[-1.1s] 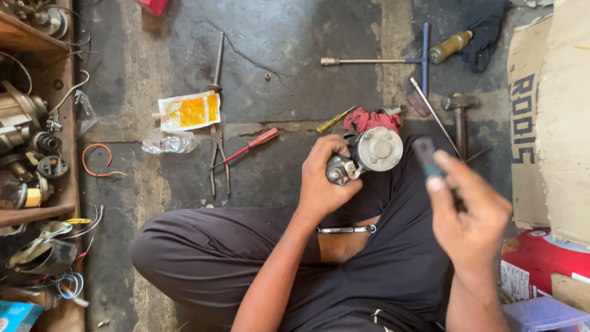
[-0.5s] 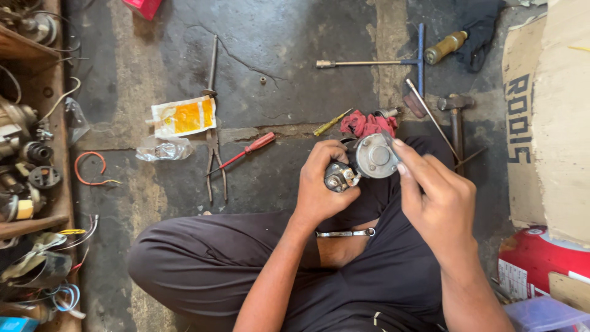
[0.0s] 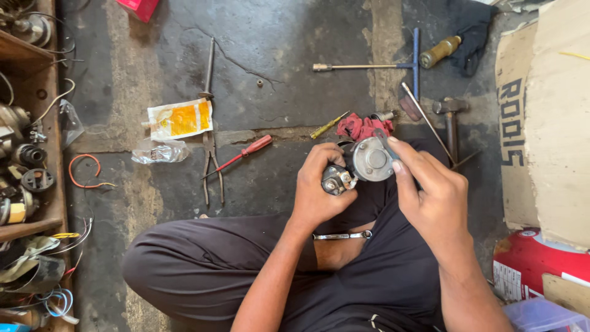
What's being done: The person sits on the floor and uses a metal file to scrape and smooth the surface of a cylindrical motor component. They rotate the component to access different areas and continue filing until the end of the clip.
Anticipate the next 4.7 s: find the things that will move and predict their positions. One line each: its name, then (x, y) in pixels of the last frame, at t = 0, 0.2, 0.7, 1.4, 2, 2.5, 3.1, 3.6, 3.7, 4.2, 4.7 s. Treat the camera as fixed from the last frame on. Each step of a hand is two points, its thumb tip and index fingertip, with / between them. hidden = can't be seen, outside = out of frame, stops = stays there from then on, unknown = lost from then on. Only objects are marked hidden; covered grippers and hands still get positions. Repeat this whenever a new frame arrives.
flat blue-grey metal file: (387, 148) (401, 166) (395, 159) (397, 160) (396, 158) (394, 154) (399, 157) (393, 152) (402, 165) (395, 158) (410, 165)
right hand: (399, 165)/(398, 143) (408, 179)/(406, 158) (406, 177)/(405, 155) (402, 169)/(400, 147) (404, 168)/(402, 146) (403, 169)/(402, 145) (405, 168)/(403, 145) (401, 168)/(400, 144) (400, 165)/(399, 141) (403, 168)/(404, 146) (416, 179)/(422, 157)

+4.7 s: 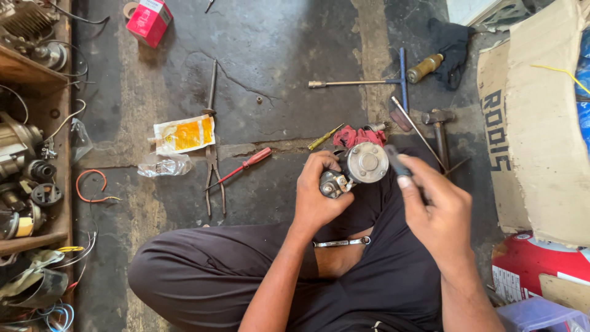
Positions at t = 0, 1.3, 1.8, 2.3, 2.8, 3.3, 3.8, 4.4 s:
cylindrical starter motor with silver end cap: (360, 168) (359, 168) (360, 167) (362, 169) (364, 162) (377, 162) stops
flat blue-grey metal file: (398, 164) (381, 148) (386, 148) (396, 151) (453, 158) (448, 144) (431, 139) (425, 137)
left hand: (346, 190)/(332, 169) (347, 192)/(333, 170) (346, 191)/(332, 170) (347, 192)/(335, 170) (356, 193)/(348, 139) (391, 186)/(386, 138) (391, 172)/(379, 141) (392, 173)/(381, 141)
right hand: (404, 177)/(408, 156) (398, 161)/(385, 140) (401, 159)/(388, 138) (406, 161)/(395, 140) (464, 151)/(467, 135) (429, 146)/(452, 126) (410, 141)/(425, 128) (403, 140)/(420, 125)

